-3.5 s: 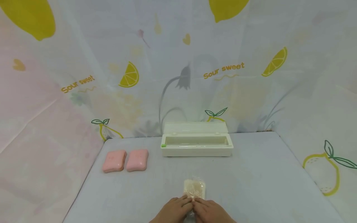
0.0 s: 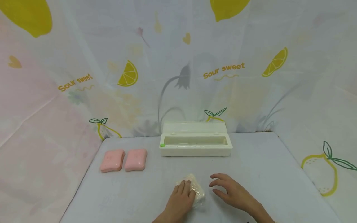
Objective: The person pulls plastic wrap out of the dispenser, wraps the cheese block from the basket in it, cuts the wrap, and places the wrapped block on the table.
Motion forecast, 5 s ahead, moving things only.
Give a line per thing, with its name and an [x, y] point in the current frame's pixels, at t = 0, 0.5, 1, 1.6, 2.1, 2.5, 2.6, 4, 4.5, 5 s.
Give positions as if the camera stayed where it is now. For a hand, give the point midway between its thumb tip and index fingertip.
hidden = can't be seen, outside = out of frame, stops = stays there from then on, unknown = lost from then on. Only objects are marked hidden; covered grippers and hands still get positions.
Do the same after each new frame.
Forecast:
white block wrapped in plastic: [190, 191] [192, 187] [192, 187] [192, 186] [193, 187] [193, 187] [193, 187] [193, 189] [196, 190] [197, 192]
left hand: [187, 197] [189, 197] [187, 200] [188, 206] [188, 206] [193, 189] [193, 189] [186, 198] [190, 189] [189, 179]
right hand: [210, 191] [199, 203] [195, 208] [195, 209] [195, 206] [191, 190] [191, 191] [194, 202] [197, 191] [200, 182]

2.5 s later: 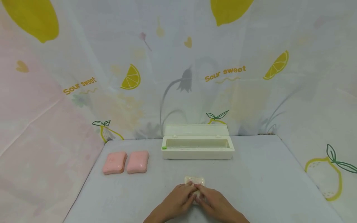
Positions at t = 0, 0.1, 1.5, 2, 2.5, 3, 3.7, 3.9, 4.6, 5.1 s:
white block wrapped in plastic: [195, 190] [195, 190] [194, 192] [197, 193] [199, 195] [199, 196] [199, 196] [199, 196] [229, 181] [253, 173]
left hand: [195, 192] [194, 192] [187, 201] [191, 192] [191, 182] [193, 192] [193, 201] [194, 201] [188, 193] [185, 191]
right hand: [193, 193] [192, 194] [196, 205] [199, 194] [202, 185] [200, 190] [200, 203] [200, 205] [237, 187] [259, 178]

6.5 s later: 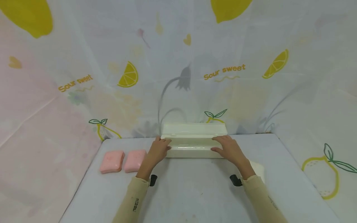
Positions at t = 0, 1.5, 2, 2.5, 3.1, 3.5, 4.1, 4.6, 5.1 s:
left hand: [168, 146] [169, 148] [170, 150] [171, 149] [174, 145] [183, 144] [179, 140] [187, 141] [186, 137]
right hand: [210, 145] [207, 152] [204, 145] [201, 148] [201, 143] [202, 136] [202, 135] [202, 136] [198, 138]

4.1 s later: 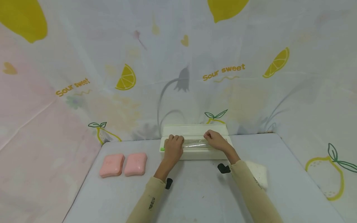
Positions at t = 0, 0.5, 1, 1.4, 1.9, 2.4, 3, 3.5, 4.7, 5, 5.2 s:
clear plastic wrap sheet: [195, 144] [197, 144] [196, 145] [198, 144] [199, 145] [199, 144] [199, 144] [198, 144] [197, 134] stops
left hand: [180, 142] [187, 143] [186, 139] [185, 140] [180, 146] [182, 147] [180, 142] [173, 143] [169, 127] [169, 124] [169, 123]
right hand: [202, 137] [202, 138] [198, 140] [206, 140] [213, 139] [214, 137] [215, 135] [215, 136] [220, 124] [221, 121] [221, 119]

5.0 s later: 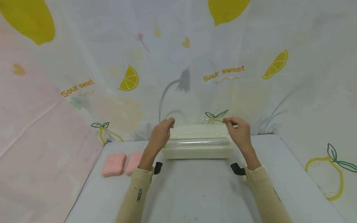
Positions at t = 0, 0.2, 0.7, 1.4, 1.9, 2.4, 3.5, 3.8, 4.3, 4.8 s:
clear plastic wrap sheet: [198, 132] [198, 131] [199, 133] [198, 132] [199, 132] [198, 134] [199, 134] [199, 130] [200, 127] [202, 125]
left hand: [170, 124] [170, 123] [174, 130] [167, 128] [169, 128] [169, 131] [172, 128] [171, 123] [169, 117] [165, 114]
right hand: [221, 121] [222, 119] [222, 120] [223, 119] [223, 122] [219, 127] [223, 124] [225, 118] [230, 112] [242, 106]

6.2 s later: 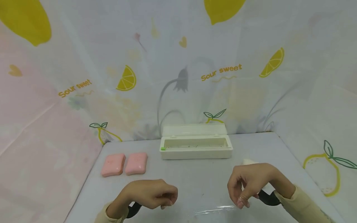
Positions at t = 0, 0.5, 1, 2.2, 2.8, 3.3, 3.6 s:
pink square block: [136, 164] [136, 164] [136, 164] [136, 163] [137, 163] [139, 162] [154, 167]
left hand: [168, 204] [169, 220] [170, 222] [140, 169] [131, 166] [133, 167] [148, 173]
right hand: [237, 206] outside outside [224, 222] stops

